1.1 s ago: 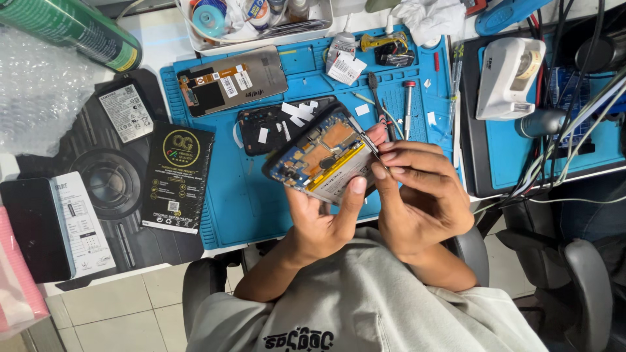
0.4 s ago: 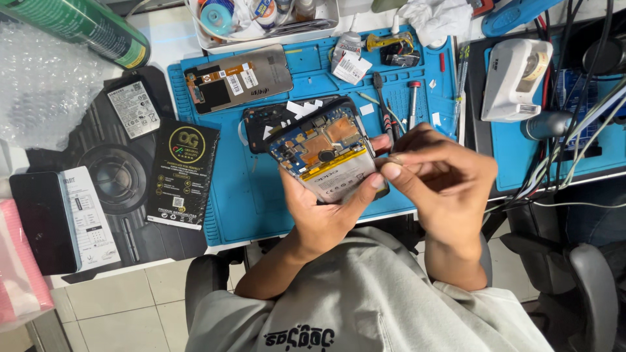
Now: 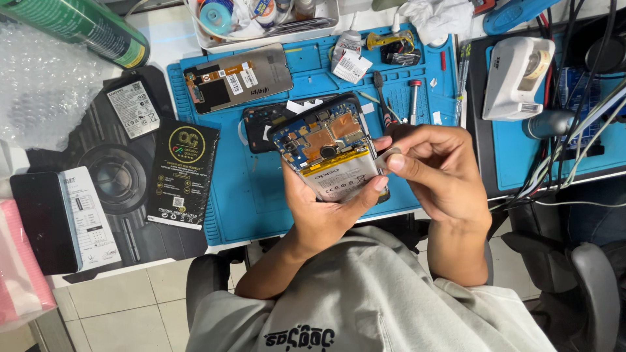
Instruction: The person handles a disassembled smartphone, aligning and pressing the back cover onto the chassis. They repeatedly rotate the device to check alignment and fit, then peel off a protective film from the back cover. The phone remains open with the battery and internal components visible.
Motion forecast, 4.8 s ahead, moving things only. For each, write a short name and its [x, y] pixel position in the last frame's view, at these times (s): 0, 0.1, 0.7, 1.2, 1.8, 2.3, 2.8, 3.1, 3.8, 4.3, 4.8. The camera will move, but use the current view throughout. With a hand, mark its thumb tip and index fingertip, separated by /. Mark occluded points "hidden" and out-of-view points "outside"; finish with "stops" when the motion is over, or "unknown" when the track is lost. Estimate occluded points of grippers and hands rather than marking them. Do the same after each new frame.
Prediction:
opened smartphone chassis: [330, 156] [330, 157] [330, 158] [317, 157] [306, 149] [307, 145] [311, 148] [321, 151] [313, 139] [306, 142] [306, 143]
silver OPPO battery with yellow edge: [342, 177] [343, 178] [340, 179] [328, 181] [320, 173] [323, 172] [330, 171] [339, 175] [327, 190] [314, 199] [319, 199]
small round metal pry tool: [386, 158] [387, 159] [388, 174] [376, 193] [369, 200] [378, 182] [374, 168] hidden hidden hidden hidden
left hand: [381, 183]/[331, 131] [380, 183]/[331, 131] [369, 183]/[326, 130] [348, 174]/[319, 130] [325, 172]/[297, 120] [266, 169]/[331, 122] [261, 183]/[331, 117] [272, 185]/[339, 123] [270, 173]/[311, 104] [259, 176]/[317, 111] [262, 178]/[311, 109]
right hand: [395, 161]/[394, 154] [392, 161]/[392, 151] [390, 178]/[392, 169] [377, 199]/[387, 190] [374, 205]/[385, 197] [376, 191]/[374, 172] [371, 174]/[369, 158] [363, 181]/[373, 170] [351, 213]/[366, 201] [336, 230]/[348, 216] [341, 232]/[352, 220]

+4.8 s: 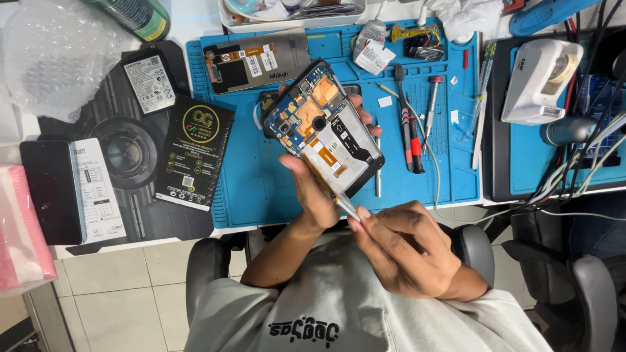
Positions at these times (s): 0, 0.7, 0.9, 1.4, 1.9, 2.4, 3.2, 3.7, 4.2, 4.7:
opened smartphone chassis: [324, 130] [312, 122] [323, 122] [323, 124] [331, 125] [339, 131] [346, 134] [352, 133] [356, 133] [348, 137]
silver OPPO battery with yellow edge: [332, 190] [361, 176] [352, 169] [344, 170] [351, 165] [353, 164] [356, 161] [360, 159] [362, 161] [356, 164]
left hand: [276, 163]/[330, 95] [260, 145]/[330, 91] [265, 146]/[340, 93] [268, 150]/[343, 93] [278, 148]/[347, 90] [311, 154]/[362, 100] [318, 139]/[324, 103] [330, 143]/[339, 123] [328, 143]/[339, 114] [327, 143]/[328, 105]
right hand: [352, 225]/[365, 215] [387, 183]/[400, 172] [376, 175]/[391, 163] [361, 171]/[375, 151] [361, 169]/[377, 147] [364, 169]/[383, 149] [373, 168]/[387, 142] [377, 169]/[391, 146] [380, 171]/[393, 150] [373, 178]/[386, 158]

